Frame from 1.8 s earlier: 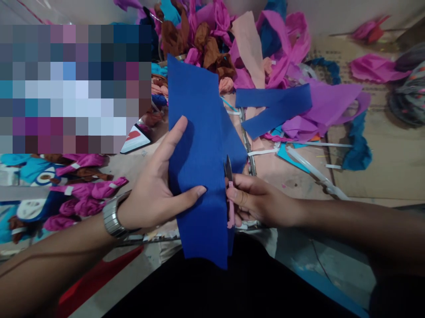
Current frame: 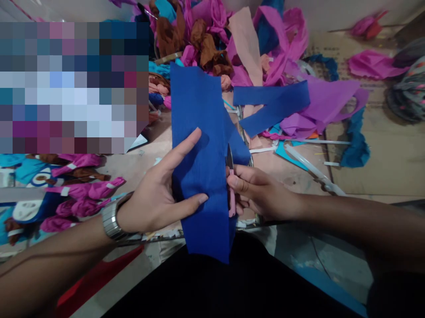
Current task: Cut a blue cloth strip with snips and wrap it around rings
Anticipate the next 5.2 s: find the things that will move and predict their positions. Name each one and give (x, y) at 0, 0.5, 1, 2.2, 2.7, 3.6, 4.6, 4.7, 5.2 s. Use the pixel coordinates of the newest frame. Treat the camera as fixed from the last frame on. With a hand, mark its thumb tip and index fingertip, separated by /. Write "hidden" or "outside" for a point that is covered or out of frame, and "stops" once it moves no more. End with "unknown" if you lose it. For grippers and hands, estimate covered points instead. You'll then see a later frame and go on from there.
blue cloth strip: (202, 161) (202, 162) (203, 163) (200, 162) (197, 169) (195, 167) stops
left hand: (212, 207)/(204, 133) (211, 205)/(205, 132) (212, 209)/(201, 130) (194, 169)/(192, 135) (202, 172)/(199, 142) (201, 171)/(195, 135) (203, 177)/(195, 133) (206, 180)/(197, 135) (205, 181)/(188, 128)
right hand: (223, 175)/(224, 188) (224, 175)/(225, 188) (225, 174)/(226, 187) (224, 172)/(230, 186) (221, 180)/(227, 193) (222, 183)/(231, 200) (223, 180)/(232, 200) (224, 177)/(232, 197) (226, 177)/(232, 195)

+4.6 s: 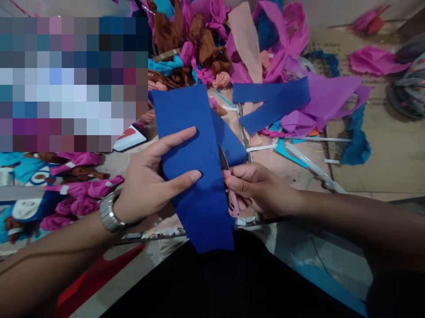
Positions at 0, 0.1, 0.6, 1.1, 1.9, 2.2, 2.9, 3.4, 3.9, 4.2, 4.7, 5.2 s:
left hand: (202, 174)/(193, 131) (205, 178)/(196, 133) (204, 179)/(187, 126) (204, 181)/(189, 126) (203, 179)/(187, 125) (204, 179)/(186, 123) (203, 180)/(188, 124) (206, 184)/(193, 127) (205, 181)/(191, 126) (206, 183)/(191, 126) (208, 181)/(197, 129) (211, 182)/(198, 128)

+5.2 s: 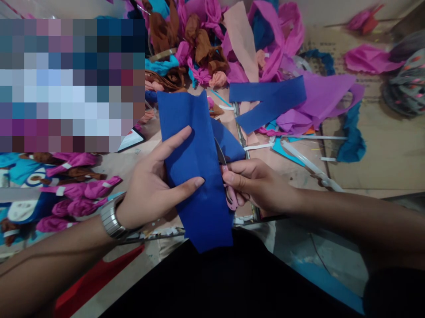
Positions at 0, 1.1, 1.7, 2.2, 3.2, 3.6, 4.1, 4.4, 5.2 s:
left hand: (208, 180)/(194, 127) (200, 170)/(185, 123) (200, 177)/(184, 122) (203, 179)/(189, 123) (205, 182)/(190, 125) (195, 166)/(186, 128) (201, 176)/(190, 130) (202, 176)/(190, 130) (199, 175)/(186, 127)
right hand: (218, 174)/(231, 195) (223, 165)/(225, 188) (221, 163)/(227, 186) (220, 161)/(228, 184) (220, 164)/(228, 186) (218, 169)/(222, 180) (219, 168)/(226, 189) (219, 169)/(227, 192) (218, 168)/(227, 192)

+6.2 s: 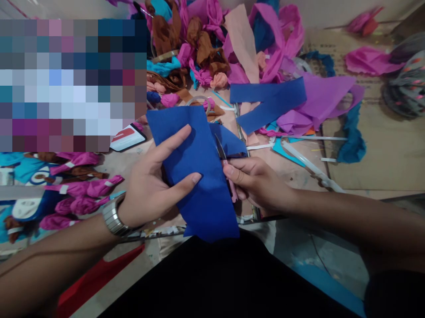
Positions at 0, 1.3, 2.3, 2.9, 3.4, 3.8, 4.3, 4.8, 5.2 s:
blue cloth strip: (195, 168) (200, 173) stops
left hand: (202, 179)/(190, 128) (209, 185)/(196, 130) (211, 189)/(203, 133) (207, 186)/(196, 128) (208, 186)/(196, 127) (208, 188)/(198, 129) stops
right hand: (221, 167)/(230, 191) (221, 165)/(231, 189) (223, 161)/(232, 185) stops

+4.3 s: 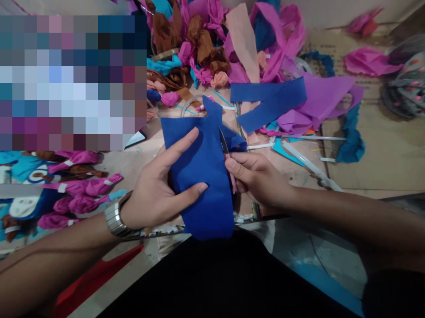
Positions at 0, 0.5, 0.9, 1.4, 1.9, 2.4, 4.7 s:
pink-handled snips: (228, 159) (227, 159) (228, 158) (227, 159) (228, 159) (228, 158) (246, 101)
blue cloth strip: (201, 172) (200, 173) (200, 173) (199, 172) (200, 172) (201, 173) (211, 180)
wide blue cloth piece: (233, 140) (232, 140) (233, 140) (233, 140) (233, 139) (234, 140) (206, 80)
left hand: (210, 189)/(201, 130) (209, 188)/(202, 129) (210, 189)/(199, 129) (209, 188)/(200, 130) (209, 187)/(200, 129) (211, 192)/(202, 133) (179, 145)/(170, 126)
right hand: (224, 161)/(232, 182) (222, 161)/(231, 181) (224, 161)/(232, 182) (224, 162)/(231, 182) (224, 162)/(231, 182) (224, 159)/(231, 181) (237, 112)/(241, 110)

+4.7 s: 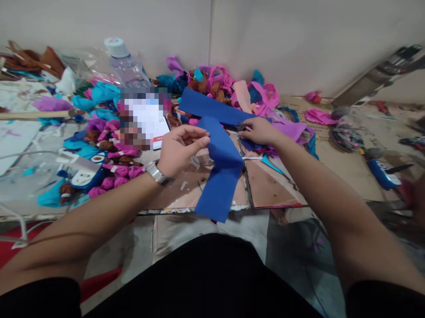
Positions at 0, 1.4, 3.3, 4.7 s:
blue cloth strip: (224, 166) (177, 169) (186, 179) (170, 176)
left hand: (213, 142)/(205, 134) (127, 179)/(125, 175) unknown
right hand: (238, 135)/(241, 134) (225, 158)/(228, 151) (244, 161)/(245, 162) (224, 169)/(231, 174)

